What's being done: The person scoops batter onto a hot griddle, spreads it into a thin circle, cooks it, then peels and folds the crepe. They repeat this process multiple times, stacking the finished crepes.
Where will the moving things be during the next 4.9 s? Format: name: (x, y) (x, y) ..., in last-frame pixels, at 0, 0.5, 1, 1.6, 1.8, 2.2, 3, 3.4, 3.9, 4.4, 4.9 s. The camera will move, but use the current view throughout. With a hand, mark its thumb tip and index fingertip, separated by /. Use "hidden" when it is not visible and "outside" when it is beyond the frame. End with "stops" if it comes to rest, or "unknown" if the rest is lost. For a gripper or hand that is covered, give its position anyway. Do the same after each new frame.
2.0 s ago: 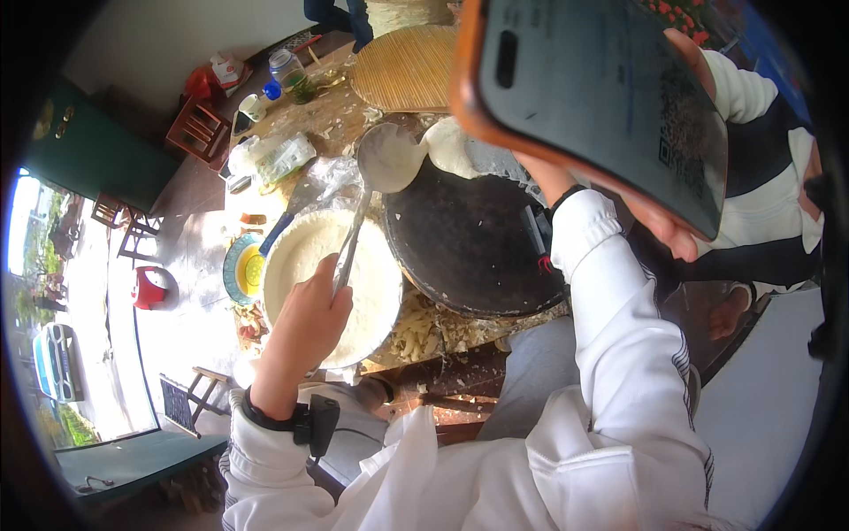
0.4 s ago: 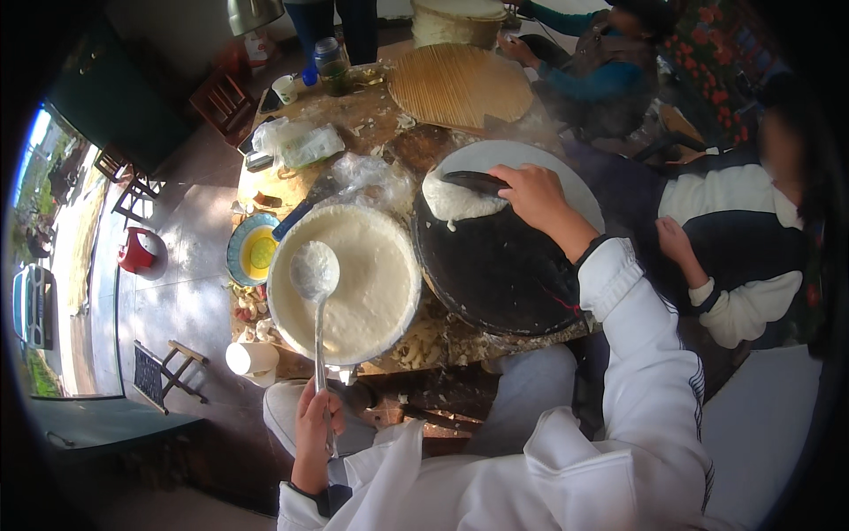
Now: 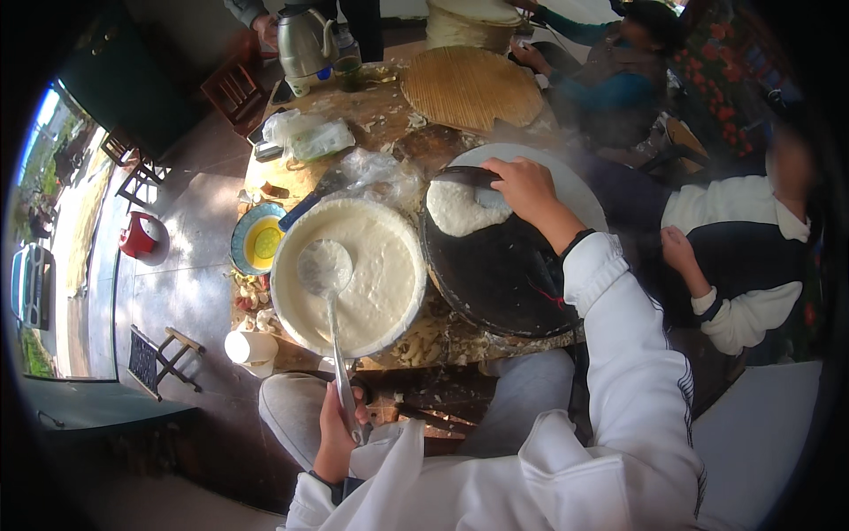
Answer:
dark flat batter scraper: (467, 175) (470, 200) (468, 233) (515, 263) (468, 250) (485, 259) (535, 270) (551, 265) (540, 274) (554, 279) (579, 244)
left hand: (327, 382)/(348, 376) (364, 383)/(381, 383) (373, 382)/(385, 383) (385, 385)/(394, 384) (388, 385)/(395, 385) stops
right hand: (497, 184)/(488, 168) (501, 210)/(491, 195) (505, 217)/(492, 218) (548, 240)/(531, 239) (508, 232)/(491, 232) (520, 244)/(507, 243) (547, 253)/(540, 254) (556, 258)/(551, 259) (552, 264)/(551, 266) (561, 266)/(565, 269) (576, 247)/(583, 247)

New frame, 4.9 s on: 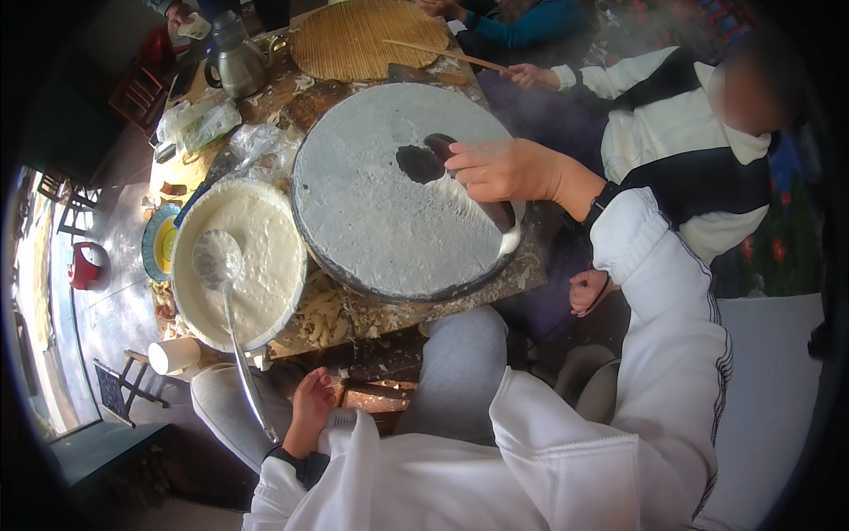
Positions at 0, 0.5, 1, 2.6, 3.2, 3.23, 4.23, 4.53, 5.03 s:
dark flat batter scraper: (478, 183) (477, 135) (541, 185) (395, 102) (496, 146) (496, 149) (359, 113) (350, 98) (376, 182)
right hand: (475, 188)/(483, 187) (485, 151)/(487, 148) (549, 197)/(559, 176) (426, 111)/(417, 96) (512, 174)/(516, 158) (505, 178)/(512, 163) (381, 133)/(388, 123) (374, 102)/(374, 97) (419, 167)/(407, 156)

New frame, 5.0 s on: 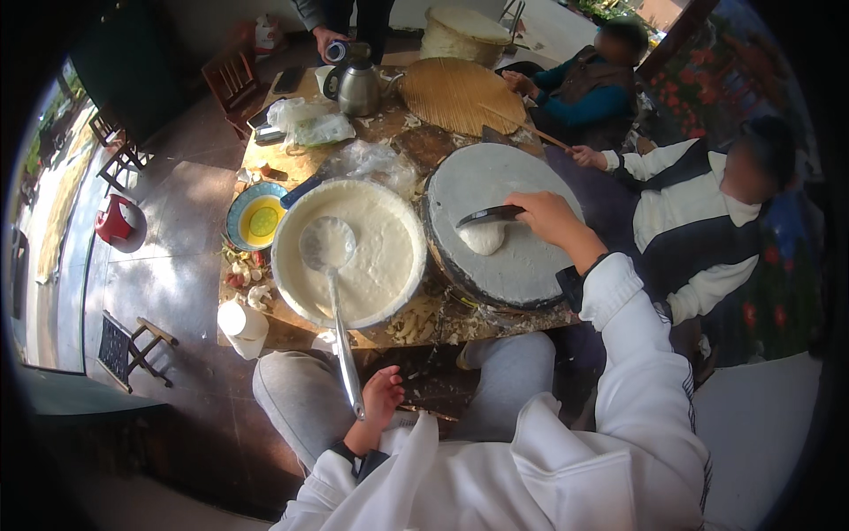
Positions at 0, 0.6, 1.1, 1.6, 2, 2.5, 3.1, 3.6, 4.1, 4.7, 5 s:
dark flat batter scraper: (488, 215) (395, 209) (547, 199) (481, 300) (576, 289) (565, 278) (561, 287) (550, 341) (521, 344) (521, 350) (523, 355)
left hand: (387, 369)/(395, 368) (388, 370)/(398, 369) (387, 371)/(395, 370) (378, 373)/(385, 372) (378, 376)/(386, 378) (380, 379)/(385, 378) (378, 363)/(384, 365) (391, 366)/(398, 366) (395, 369)/(398, 368) (404, 369)/(408, 368) (409, 365)/(412, 364)
right hand: (522, 210)/(515, 200) (412, 212)/(421, 205) (555, 217)/(561, 198) (511, 309)/(508, 293) (584, 287)/(584, 289) (567, 295)/(563, 274) (571, 294)/(571, 283) (561, 340)/(546, 329) (535, 341)/(514, 345) stops

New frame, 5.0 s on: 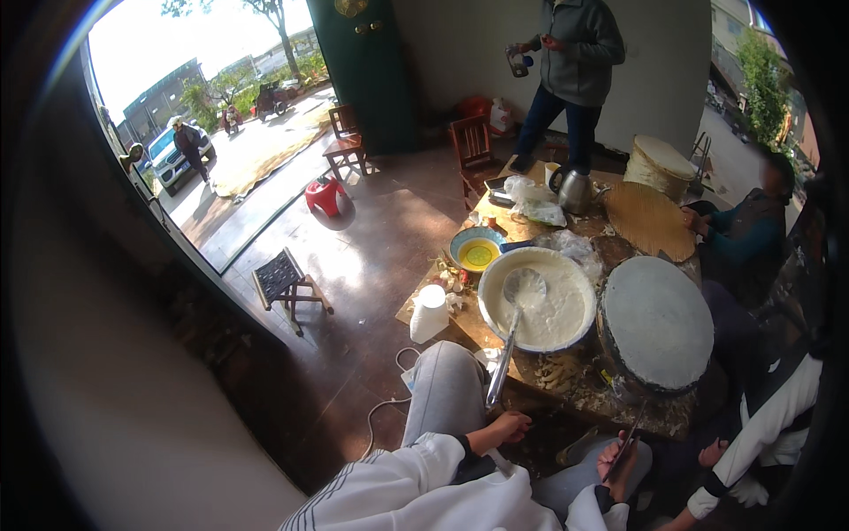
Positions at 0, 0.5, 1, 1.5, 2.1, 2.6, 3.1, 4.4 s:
dark flat batter scraper: (622, 449) (621, 445) (619, 445) (617, 451) (619, 443) (617, 441) (608, 440) (601, 434)
left hand: (530, 417)/(531, 419) (529, 418)/(531, 421) (526, 415)/(526, 427) (529, 414)/(522, 430) (531, 423)/(525, 428) (529, 435)/(530, 430) (511, 406)/(506, 420) (526, 416)/(527, 431)
right hand: (638, 436)/(622, 433) (637, 437)/(618, 434) (635, 439)/(617, 435) (634, 438)/(616, 435) (629, 437)/(614, 433) (627, 438)/(612, 433) (618, 436)/(603, 432) (611, 433)/(597, 435)

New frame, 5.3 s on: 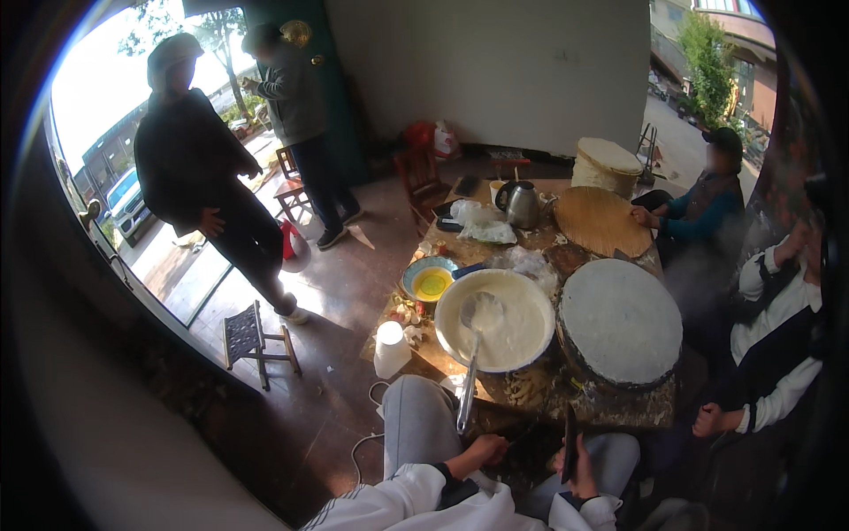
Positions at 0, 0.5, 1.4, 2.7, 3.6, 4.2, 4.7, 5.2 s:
metal ladle: (476, 341) (476, 341) (476, 341) (473, 341) (475, 300) (455, 309) (442, 315) (456, 318)
left hand: (505, 437)/(509, 442) (492, 437)/(496, 440) (494, 436)/(497, 443) (436, 381)/(458, 388) (428, 361)/(430, 339) (428, 332)/(425, 335) (401, 334)/(399, 341) (489, 406)/(480, 403)

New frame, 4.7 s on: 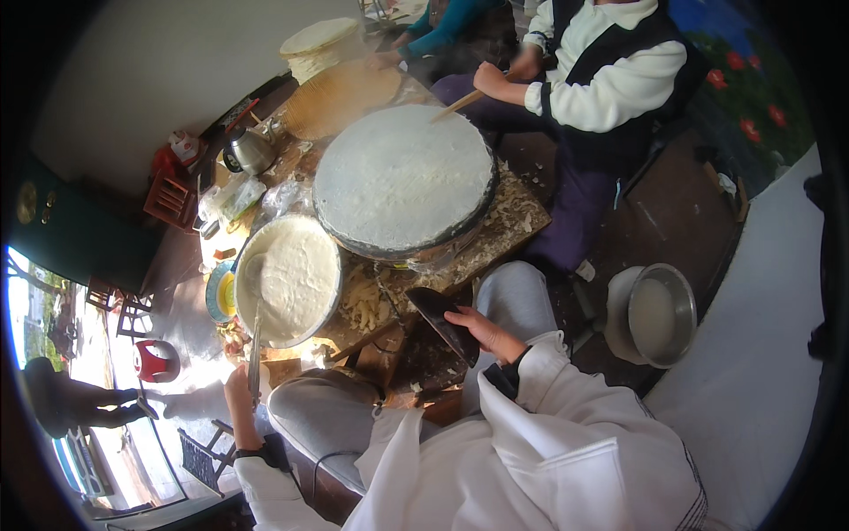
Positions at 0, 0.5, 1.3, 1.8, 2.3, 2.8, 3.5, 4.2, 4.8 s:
dark flat batter scraper: (443, 324) (446, 326) (427, 277) (387, 169) (395, 216) (399, 210) (364, 113) (336, 177) (376, 230)
left hand: (240, 365)/(247, 370) (344, 360)/(334, 366) (407, 296)/(411, 280) (360, 184)/(367, 180) (376, 226)/(379, 222) (370, 219)/(377, 214) (343, 127)/(356, 118) (317, 181)/(322, 178) (357, 248)/(357, 243)
right hand: (446, 312)/(438, 320) (448, 314)/(439, 319) (452, 280)/(435, 269) (407, 165)/(394, 162) (418, 207)/(407, 205) (426, 206)/(417, 201) (386, 112)/(383, 112) (358, 167)/(357, 169) (404, 222)/(396, 222)

